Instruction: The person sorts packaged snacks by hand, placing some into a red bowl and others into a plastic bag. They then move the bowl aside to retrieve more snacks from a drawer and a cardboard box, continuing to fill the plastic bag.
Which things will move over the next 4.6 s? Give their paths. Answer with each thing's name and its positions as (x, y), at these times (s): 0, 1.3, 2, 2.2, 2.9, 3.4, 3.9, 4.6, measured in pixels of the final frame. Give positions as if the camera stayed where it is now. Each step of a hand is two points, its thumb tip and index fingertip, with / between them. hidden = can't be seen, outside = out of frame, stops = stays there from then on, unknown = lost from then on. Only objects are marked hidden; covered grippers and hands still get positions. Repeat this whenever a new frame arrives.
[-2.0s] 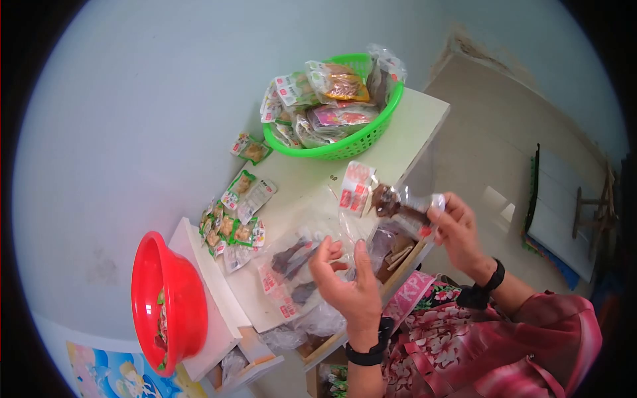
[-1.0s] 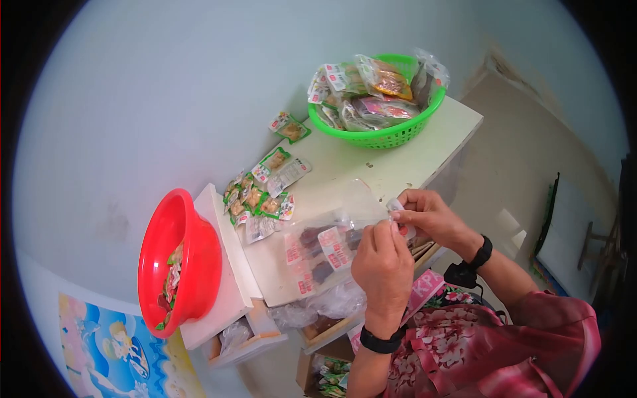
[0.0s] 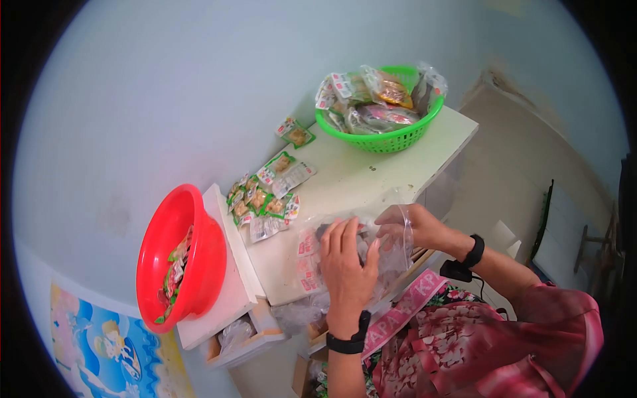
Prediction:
brown meat snack packet: hidden (296, 235) (320, 238) (312, 240) (302, 249) (306, 247) (303, 241) (300, 248)
clear zip bag of brown snacks: (353, 249) (296, 221) (315, 205) (308, 195) (294, 209) (300, 207) (292, 206) (291, 208)
left hand: (371, 239)/(356, 218) (325, 268)/(272, 257) (324, 220)/(295, 204) (313, 223)/(290, 209) (299, 242)/(277, 221) (245, 215)/(252, 205) (228, 215)/(234, 205) (256, 230)/(267, 223)
right hand: (386, 227)/(379, 225) (306, 188)/(255, 172) (329, 157)/(317, 159) (336, 141)/(322, 120) (331, 222)/(315, 199) (300, 171)/(296, 171) (297, 146)/(297, 148) (311, 172)/(297, 151)

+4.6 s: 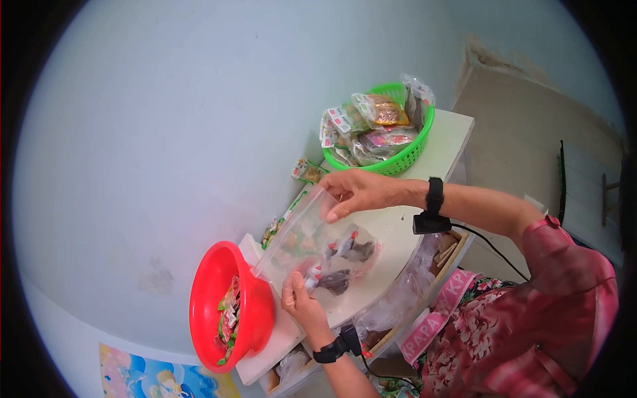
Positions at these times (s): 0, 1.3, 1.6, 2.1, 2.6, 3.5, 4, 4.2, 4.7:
left hand: (294, 272)/(302, 264) (292, 278)/(303, 268) (286, 273)/(292, 263) (268, 271)/(273, 263) (277, 243)/(259, 229) (283, 259)/(279, 256) (270, 296)/(266, 287) (320, 292)/(284, 276) (336, 273)/(321, 266)
right hand: (329, 220)/(314, 202) (349, 253)/(336, 242) (345, 247)/(332, 236) (312, 197)/(310, 200) (314, 198)/(315, 199) (318, 201)/(318, 198) (319, 201)/(319, 202) (324, 194)/(323, 195) (327, 189)/(326, 189)

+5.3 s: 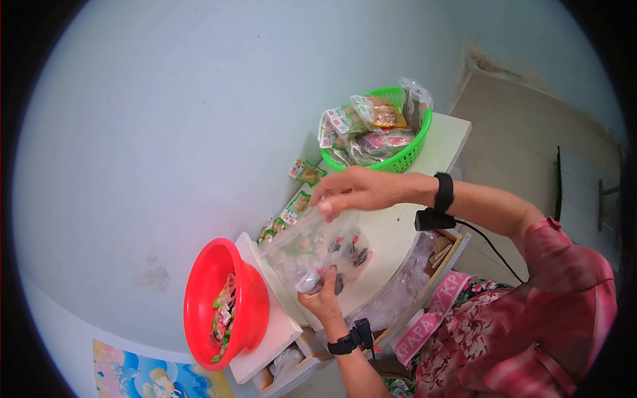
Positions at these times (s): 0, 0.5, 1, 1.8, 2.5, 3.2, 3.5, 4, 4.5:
brown meat snack packet: (328, 282) (316, 285) (321, 282) (329, 282) (337, 284) (339, 291) (337, 290) (330, 288) (335, 277)
clear zip bag of brown snacks: (318, 254) (305, 246) (316, 247) (336, 253) (335, 252) (342, 269) (341, 270) (339, 268) (346, 260)
left hand: (332, 267)/(319, 266) (320, 268)/(310, 265) (331, 264)/(313, 257) (335, 266)/(321, 259) (338, 273)/(322, 267) (341, 294)/(277, 287) (341, 298)/(317, 283) (337, 294)/(321, 286) (343, 285)/(324, 275)
right hand: (324, 212)/(318, 207) (337, 190)/(329, 192) (370, 224)/(352, 199) (352, 231)/(349, 228) (343, 218)/(347, 228) (340, 230)/(353, 235) (353, 235)/(353, 236) (359, 248)/(341, 234) (369, 247)/(367, 242)

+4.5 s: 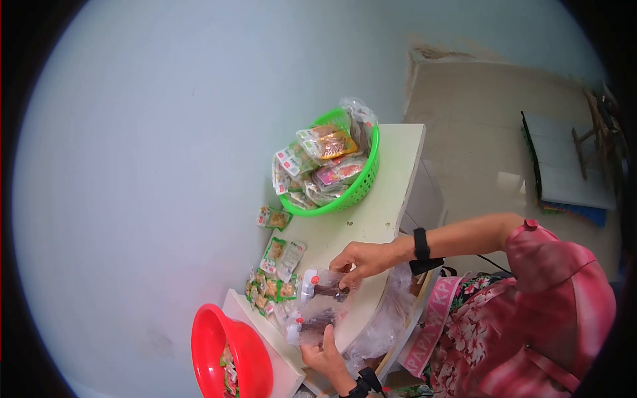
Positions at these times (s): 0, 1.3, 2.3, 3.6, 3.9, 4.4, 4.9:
brown meat snack packet: (317, 324) (328, 172) stops
clear zip bag of brown snacks: (323, 306) (332, 157) stops
clear zip bag: hidden hidden hidden (369, 294) (364, 341) (360, 337) (360, 312)
left hand: (329, 328)/(309, 321) (332, 185)/(300, 182) (359, 364)/(348, 362) (378, 346)/(363, 341) (339, 390)/(329, 358) (354, 372)/(352, 369) (336, 376)/(335, 367)
right hand: (342, 289)/(340, 284) (353, 149)/(347, 132) (345, 165)/(339, 149) (384, 251)/(381, 257) (378, 293)/(379, 298) (365, 310)/(350, 294) (367, 277)/(371, 284)

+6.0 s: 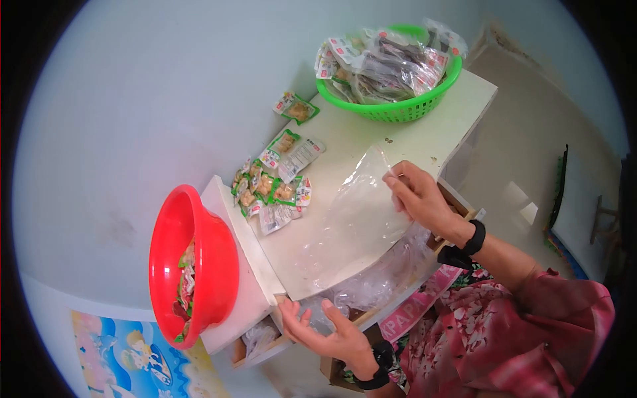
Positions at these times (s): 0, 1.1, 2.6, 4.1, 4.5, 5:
clear zip bag: (348, 224) (332, 234) (358, 239) (353, 275) (350, 276) (368, 262)
green-edged snack packet: hidden hidden (342, 202) (323, 219) (327, 212) (406, 216)
pile of small green snack packets: (269, 189) (266, 184) (321, 157) (316, 173) stops
left hand: (324, 304)/(285, 300) (289, 179)/(267, 169) (335, 158)/(321, 139) (360, 262)/(361, 265) (361, 261)/(360, 264) (378, 247)/(376, 248)
right hand: (389, 182)/(389, 183) (373, 198)/(367, 196) (380, 199)/(376, 195) (353, 237)/(326, 216) (356, 218)/(337, 200) (419, 218)/(411, 199)

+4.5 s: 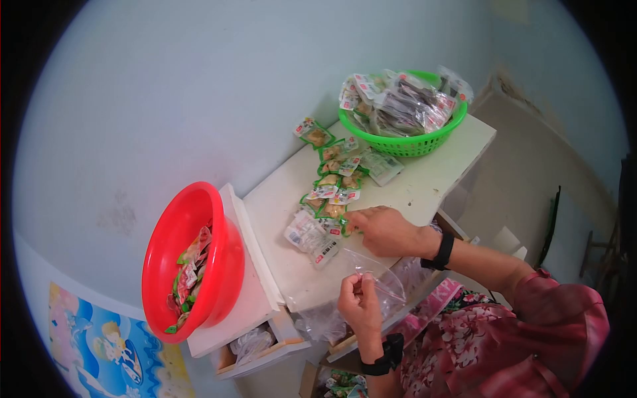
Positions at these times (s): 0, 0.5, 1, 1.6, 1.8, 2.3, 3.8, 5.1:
clear zip bag: (353, 289) (373, 273) (377, 259) (347, 258) (342, 264) (338, 267) (354, 269) (351, 257)
green-edged snack packet: (341, 225) (416, 225) (396, 230) (360, 255) (352, 265) (329, 278) (336, 279) hidden
green-edged snack packet: (352, 181) (352, 181) (352, 181) (352, 181) (352, 181) (352, 181) (408, 217) (344, 249)
left hand: (366, 275)/(364, 278) (384, 260)/(381, 262) (405, 246)/(399, 240) (396, 240)/(390, 230) (388, 249)/(381, 239) (375, 250)/(366, 239) (379, 253)/(372, 245) (369, 267)/(353, 252)
right hand: (364, 236)/(349, 217) (424, 232)/(417, 217) (404, 247)/(384, 232) (381, 245)/(374, 230) (385, 243)/(380, 233) (372, 255)/(364, 256) (422, 204)/(421, 200) (369, 245)/(357, 237)

